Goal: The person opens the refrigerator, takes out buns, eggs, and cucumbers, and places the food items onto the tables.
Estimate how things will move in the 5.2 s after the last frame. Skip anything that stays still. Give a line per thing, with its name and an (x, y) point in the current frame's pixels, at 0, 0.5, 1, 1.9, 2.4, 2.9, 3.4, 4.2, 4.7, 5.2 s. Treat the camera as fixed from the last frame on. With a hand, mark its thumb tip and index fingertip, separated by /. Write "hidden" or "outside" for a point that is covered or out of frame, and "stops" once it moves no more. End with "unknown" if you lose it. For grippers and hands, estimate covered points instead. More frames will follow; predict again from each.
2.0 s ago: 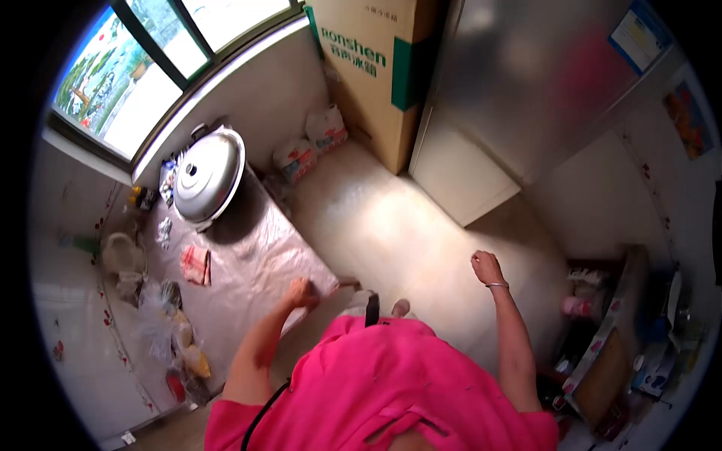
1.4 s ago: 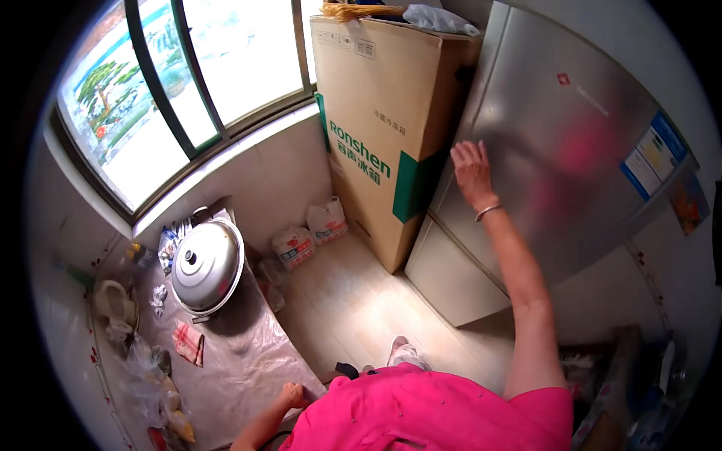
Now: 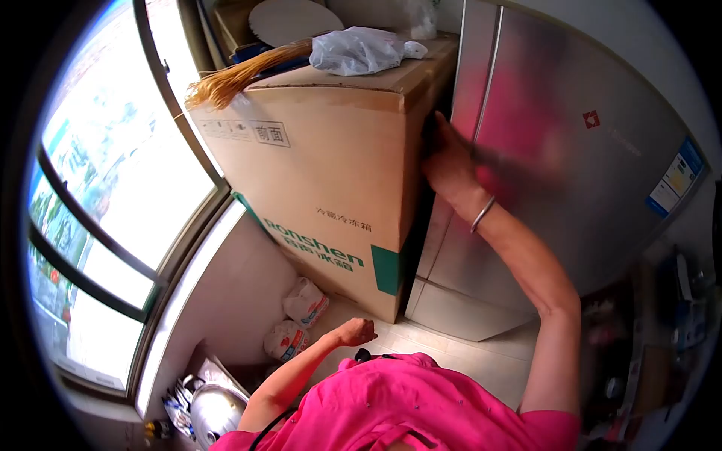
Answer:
silver refrigerator door: (558, 180) (586, 204) (619, 313) (602, 396) (595, 399) (586, 402) (586, 394) stops
white steamed bun: hidden hidden hidden (500, 399) (500, 399) (500, 399) (504, 406) (497, 409) (498, 410) (494, 423)
clear plastic bag with red print: hidden hidden hidden (490, 404) (490, 404) (490, 404) (492, 410) (487, 410) (490, 411) (490, 421)
left hand: (376, 336)/(369, 336) (392, 323)/(388, 320) (430, 334)/(428, 330) (491, 331)/(496, 322) (514, 354)/(524, 333) (521, 358)/(529, 338) (498, 398)/(516, 393) (493, 405)/(521, 402) (490, 413)/(523, 400) (481, 424)/(517, 412)
right hand: (432, 155)/(429, 145) (430, 289)/(438, 281) (446, 409)/(467, 401) outside outside outside (489, 427)/(499, 427) (482, 425)/(488, 424) (487, 422)/(505, 424) (491, 422)/(500, 424)

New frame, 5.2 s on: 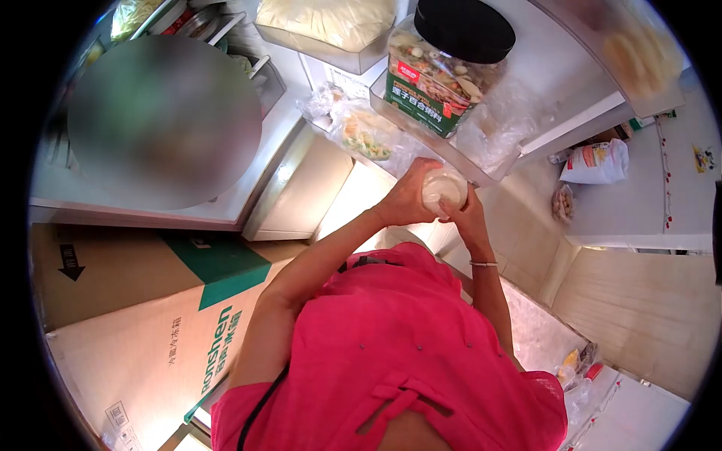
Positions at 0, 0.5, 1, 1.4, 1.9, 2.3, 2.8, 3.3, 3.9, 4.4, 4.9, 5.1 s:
white steamed bun: (444, 191) (450, 211) (403, 235) (378, 217) (345, 200) (339, 200) (320, 212) (313, 213) (313, 214) (337, 212) (444, 256) (489, 290)
clear plastic bag with red print: (442, 188) (443, 206) (392, 207) (355, 182) (336, 176) (327, 167) (316, 197) (312, 191) (309, 196) (330, 190) (452, 235) (498, 274)
left hand: (438, 213)/(440, 165) (432, 233)/(444, 183) (391, 234)/(394, 216) (357, 216)/(362, 199) (322, 206)/(333, 177) (308, 211)/(319, 170) (294, 214)/(303, 183) (285, 220)/(296, 188) (281, 222)/(294, 193) (300, 217)/(316, 191) (407, 241)/(416, 216) (391, 216)/(401, 194)
right hand: (440, 201)/(449, 185) (449, 220)/(457, 199) (399, 251)/(415, 216) (383, 237)/(391, 203) (396, 172)/(393, 156) (377, 157)/(376, 136) (353, 201)/(328, 188) (373, 139)/(374, 120) (389, 169)/(383, 159) (372, 202)/(379, 165) (450, 256)/(449, 244) (490, 290)/(504, 281)

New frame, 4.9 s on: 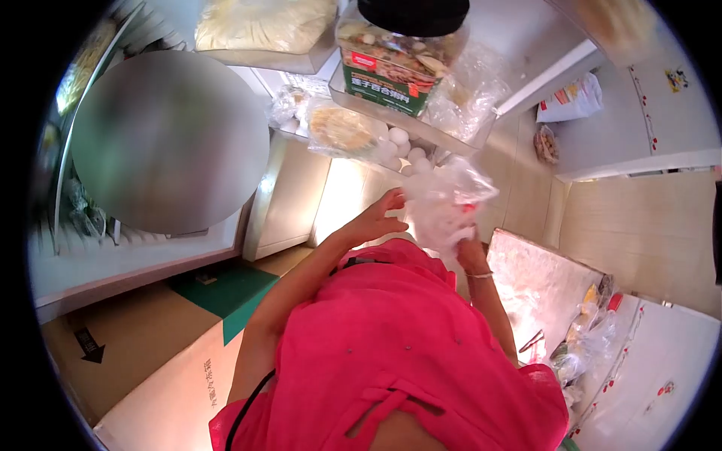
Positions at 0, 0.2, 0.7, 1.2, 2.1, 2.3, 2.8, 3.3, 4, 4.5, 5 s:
white steamed bun: (444, 225) (497, 247) (465, 221) (430, 160) (438, 199) (438, 233) (442, 220) (430, 202) (466, 228) (492, 242) (510, 268)
clear plastic bag with red print: (447, 203) (501, 230) (452, 212) (391, 165) (404, 196) (410, 215) (423, 191) (448, 197) (542, 274) (551, 281) (551, 281)
left hand: (405, 221)/(408, 195) (383, 200)/(387, 177) (383, 160)/(369, 118) (349, 140)/(344, 116) (395, 178)/(380, 171) (409, 167)/(390, 159) (394, 213)/(404, 190) (403, 225)/(405, 174) (426, 242)/(439, 208) (443, 230)/(469, 235) (346, 148)/(342, 123)
right hand: (450, 225)/(446, 213) (497, 247)/(508, 235) (466, 233)/(485, 207) (426, 166)/(423, 141) (424, 213)/(434, 173) (427, 241)/(421, 190) (426, 234)/(431, 190) (472, 213)/(464, 205) (515, 288)/(535, 283) (488, 239)/(471, 228) (517, 275)/(510, 272)

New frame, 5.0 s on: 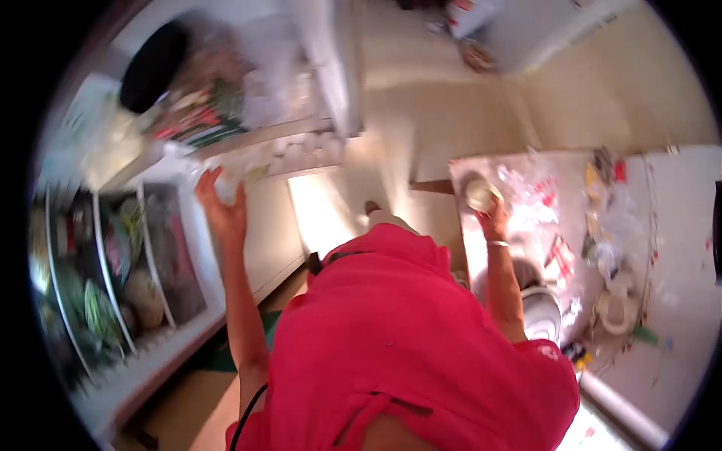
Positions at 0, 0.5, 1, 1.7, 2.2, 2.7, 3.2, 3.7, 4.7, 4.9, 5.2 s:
white steamed bun: (481, 194) (472, 202) (453, 203) stops
round golden flat bun: (226, 170) (226, 170) (226, 170) (228, 170) (252, 164) (203, 207) (233, 220) (225, 182) (256, 236) (257, 241) (253, 235)
clear plastic bag with green print: (250, 165) (250, 165) (243, 171) (252, 185) (265, 190) (259, 184) (245, 166) (239, 153) (273, 201) (276, 204) (279, 196)
left hand: (241, 183)/(221, 168) (250, 189)/(234, 180) (244, 212)/(239, 210) (234, 181)/(222, 167) (255, 170)/(241, 162) (205, 215)/(196, 201) (237, 229)/(224, 219) (225, 189)/(219, 181) (257, 245)/(247, 226) (260, 249)/(248, 233) (255, 242)/(244, 230)
right hand: (495, 196)/(489, 195) (467, 184)/(474, 178) (253, 183)/(241, 166) (266, 213)/(252, 209) (270, 204)/(262, 192) (275, 198)/(267, 197) (247, 158)/(247, 146) (230, 161)/(233, 149) (244, 188)/(246, 200) (238, 202)/(242, 206) (245, 197)/(246, 184)

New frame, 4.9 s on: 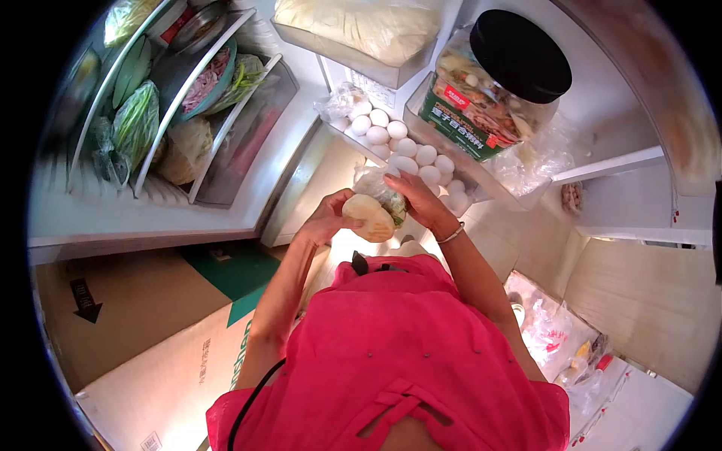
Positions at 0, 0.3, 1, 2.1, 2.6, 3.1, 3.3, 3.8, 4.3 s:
round golden flat bun: (368, 218) (370, 211) (371, 146) (379, 139) (377, 146) (377, 172) (371, 178) (349, 181) (317, 175)
clear plastic bag with green print: (381, 192) (384, 188) (386, 132) (385, 138) stops
white egg: hidden hidden hidden (456, 187) (457, 185) (463, 204) (466, 212) (472, 234) (530, 253)
white egg: hidden hidden hidden hidden hidden hidden (439, 165) (458, 211) (536, 233)
left hand: (363, 226)/(362, 204) (364, 217)/(362, 198) (365, 151)/(361, 136) (373, 142)/(369, 130) (371, 149)/(368, 134) (370, 176)/(371, 161) (363, 183)/(363, 168) (340, 186)/(340, 169) (309, 183)/(308, 166)
right hand: (387, 177)/(375, 177) (387, 174)/(389, 161) (388, 121)/(393, 120) (453, 204)/(450, 199) (459, 176)/(448, 175) (432, 188)/(432, 172) (431, 184)/(430, 172) (463, 223)/(458, 210) (545, 239)/(536, 221)

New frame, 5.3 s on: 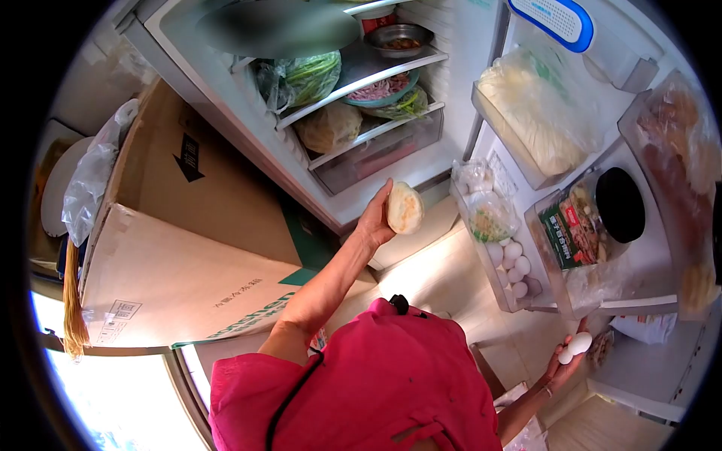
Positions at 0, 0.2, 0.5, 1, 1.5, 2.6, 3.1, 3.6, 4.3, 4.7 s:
round golden flat bun: (404, 209) (402, 212) (397, 216) (396, 221) (395, 225) (483, 318) (514, 403) (512, 437) stops
white egg: (566, 355) (567, 355) (577, 352) (570, 356) (562, 361) (543, 387) hidden hidden hidden outside
white egg: (580, 343) (581, 342) (589, 338) (584, 341) (577, 347) (557, 377) (525, 429) outside stops
left hand: (388, 180)/(405, 189) (386, 183)/(404, 192) (383, 187)/(401, 197) (385, 200)/(400, 202) (385, 204)/(398, 208) (509, 305)/(502, 318) (532, 396)/(527, 399) (518, 436)/(518, 433) (511, 427)/(519, 421) (512, 431)/(524, 424)
right hand: (583, 350)/(585, 330) (585, 348)/(586, 330) (592, 347)/(595, 324) (585, 351)/(592, 326) (577, 358)/(585, 334) (553, 382)/(565, 372) outside outside outside outside

